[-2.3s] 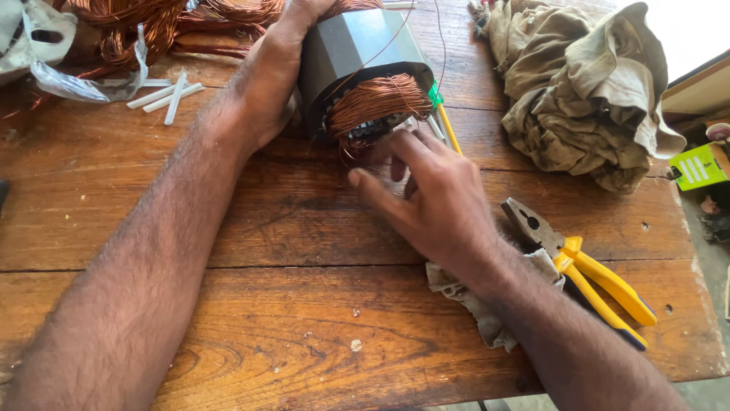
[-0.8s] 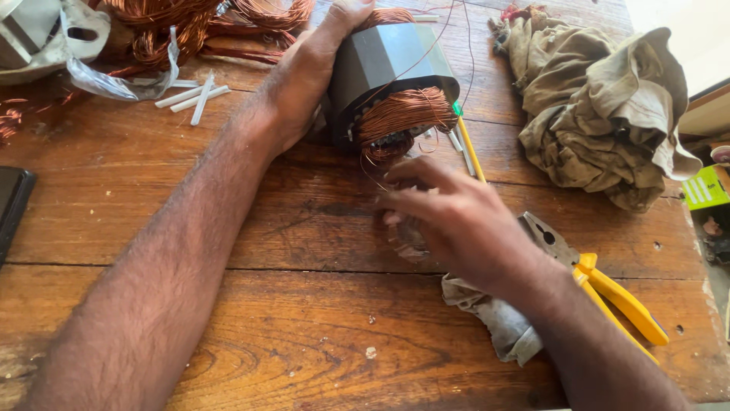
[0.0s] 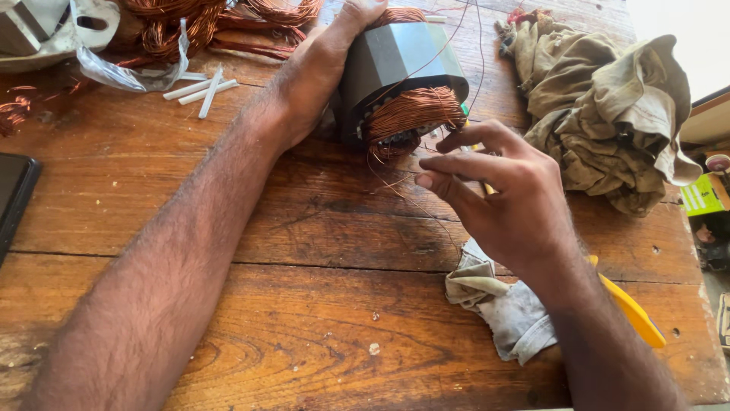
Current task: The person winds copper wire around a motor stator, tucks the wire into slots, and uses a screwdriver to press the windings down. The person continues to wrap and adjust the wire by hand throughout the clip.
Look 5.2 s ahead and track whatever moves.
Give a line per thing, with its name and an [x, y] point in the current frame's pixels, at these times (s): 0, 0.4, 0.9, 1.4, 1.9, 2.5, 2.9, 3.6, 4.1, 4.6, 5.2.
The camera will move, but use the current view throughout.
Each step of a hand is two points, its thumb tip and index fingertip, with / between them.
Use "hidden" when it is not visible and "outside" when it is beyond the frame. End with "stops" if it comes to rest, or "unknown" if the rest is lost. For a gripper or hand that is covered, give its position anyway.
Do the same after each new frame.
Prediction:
left hand: [372, 5]/[379, 12] [373, 12]/[380, 4] [373, 4]/[395, 20] [371, 7]/[395, 27] [372, 10]/[395, 30] outside/[390, 26] [348, 2]/[362, 15] [340, 4]/[352, 14] [358, 7]/[365, 22] [368, 15]/[373, 29] [377, 15]/[379, 32]
right hand: [425, 181]/[426, 168] [435, 172]/[437, 151] [405, 168]/[413, 162] [398, 165]/[385, 155] [387, 168]/[392, 155] [438, 158]/[427, 147] [421, 154]/[418, 142] [415, 166]/[409, 119] [414, 167]/[397, 130] [412, 167]/[399, 137] [396, 172]/[393, 148]

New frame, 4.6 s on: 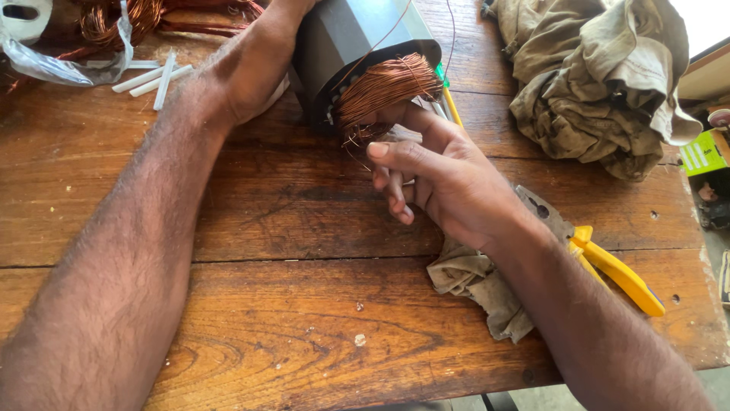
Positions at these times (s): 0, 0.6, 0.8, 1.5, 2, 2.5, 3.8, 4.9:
left hand: outside outside outside/[346, 12] outside/[324, 14] outside/[328, 14] outside/[331, 15] outside/[333, 19] outside/[338, 22]
right hand: [384, 147]/[371, 115] [366, 154]/[364, 127] [371, 140]/[364, 127] [405, 109]/[381, 125] [407, 128]/[391, 125] [372, 155]/[385, 134] [402, 141]/[400, 114] [382, 158]/[405, 141]

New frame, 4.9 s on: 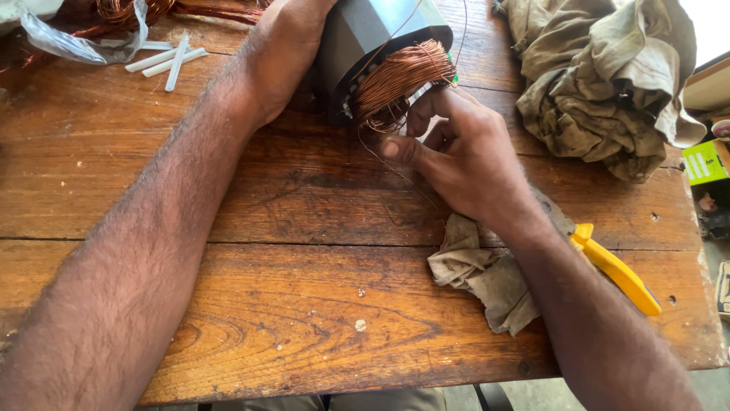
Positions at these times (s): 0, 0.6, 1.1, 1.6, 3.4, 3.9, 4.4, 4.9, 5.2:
motor stator with copper windings: [383, 48] [384, 48] [385, 51] [383, 50] hidden [343, 84] [339, 89] [339, 90] [346, 79]
left hand: outside/[350, 11] outside/[353, 9] outside/[366, 3] outside/[353, 15] unknown
right hand: [389, 147]/[412, 132] [416, 150]/[427, 151] [480, 297]/[486, 308] [482, 174]/[495, 212] [407, 101]/[407, 100] [416, 105]/[416, 107] [406, 101]/[420, 98] [411, 107]/[419, 119] [408, 111]/[414, 122]

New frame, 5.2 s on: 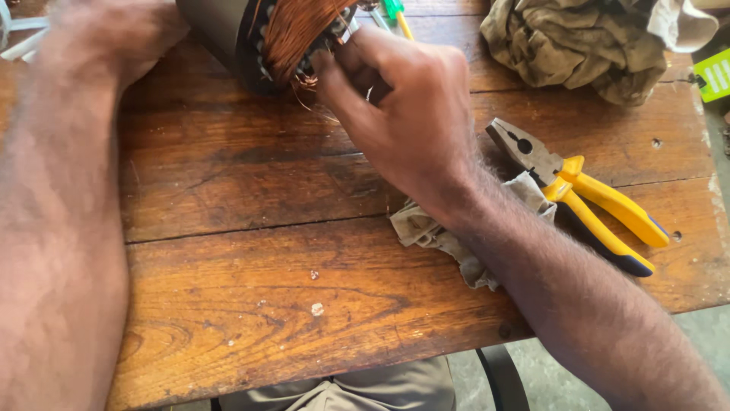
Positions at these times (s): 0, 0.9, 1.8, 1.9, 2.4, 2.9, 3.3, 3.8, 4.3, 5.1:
motor stator with copper windings: [265, 29] [274, 9] outside outside outside outside outside outside outside [281, 1]
left hand: [226, 5]/[217, 24] outside/[225, 7] outside outside outside/[264, 2] [252, 10]/[259, 4] [250, 13]/[261, 6] [254, 7]/[264, 2] [255, 13]/[268, 7] [257, 7]/[266, 7]
right hand: [325, 57]/[339, 70] [328, 52]/[321, 56] [330, 68]/[332, 50] [330, 71]/[333, 51] [308, 72]/[308, 39] [307, 73]/[317, 43] [306, 71]/[309, 43] [316, 68]/[325, 30] [311, 84]/[320, 66] [297, 101]/[312, 73]

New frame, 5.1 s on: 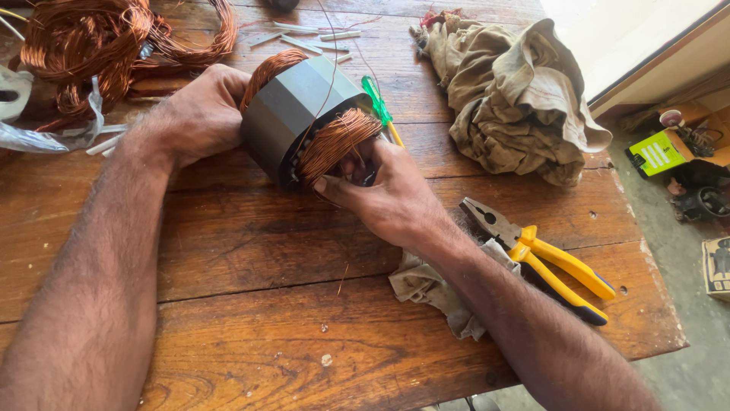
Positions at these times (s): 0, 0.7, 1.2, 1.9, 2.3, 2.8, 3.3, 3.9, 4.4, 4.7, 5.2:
left hand: [290, 123]/[295, 121] [287, 139]/[289, 141] [292, 140]/[296, 149] [292, 140]/[294, 139] [288, 138]/[289, 139] [292, 136]/[297, 138] [296, 142]/[301, 137] [294, 98]/[288, 99] [292, 91]/[284, 99] [290, 110]/[288, 113] [285, 110]/[283, 101]
right hand: [318, 187]/[327, 166] [328, 182]/[326, 146] [333, 179]/[337, 150] [316, 211]/[325, 141] [309, 214]/[319, 158] [301, 217]/[313, 169] [314, 217]/[317, 168] [325, 213]/[323, 165] [302, 214]/[317, 176] [320, 199]/[315, 179] [331, 184]/[331, 175]

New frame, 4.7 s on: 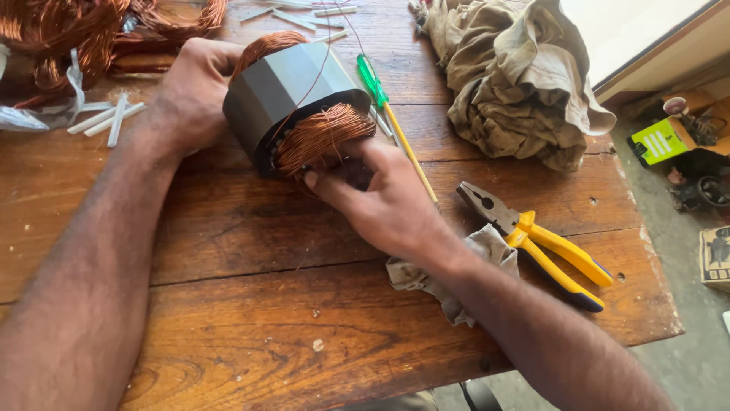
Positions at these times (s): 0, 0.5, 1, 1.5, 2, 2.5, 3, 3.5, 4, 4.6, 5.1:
left hand: [281, 88]/[278, 91] [275, 89]/[274, 79] [275, 82]/[270, 88] [277, 69]/[267, 89] [272, 110]/[284, 94] [271, 108]/[282, 109] [272, 113]/[281, 106] [267, 113]/[279, 111] [278, 106]/[283, 108] [277, 110]/[281, 115] [278, 98]/[277, 107]
right hand: [311, 181]/[306, 161] [322, 165]/[323, 156] [343, 154]/[331, 161] [330, 151]/[326, 170] [324, 156]/[315, 162] [317, 166]/[313, 159] [343, 135]/[329, 148] [323, 148]/[312, 153] [327, 146]/[324, 135] [324, 159]/[330, 145] [331, 155]/[341, 154]

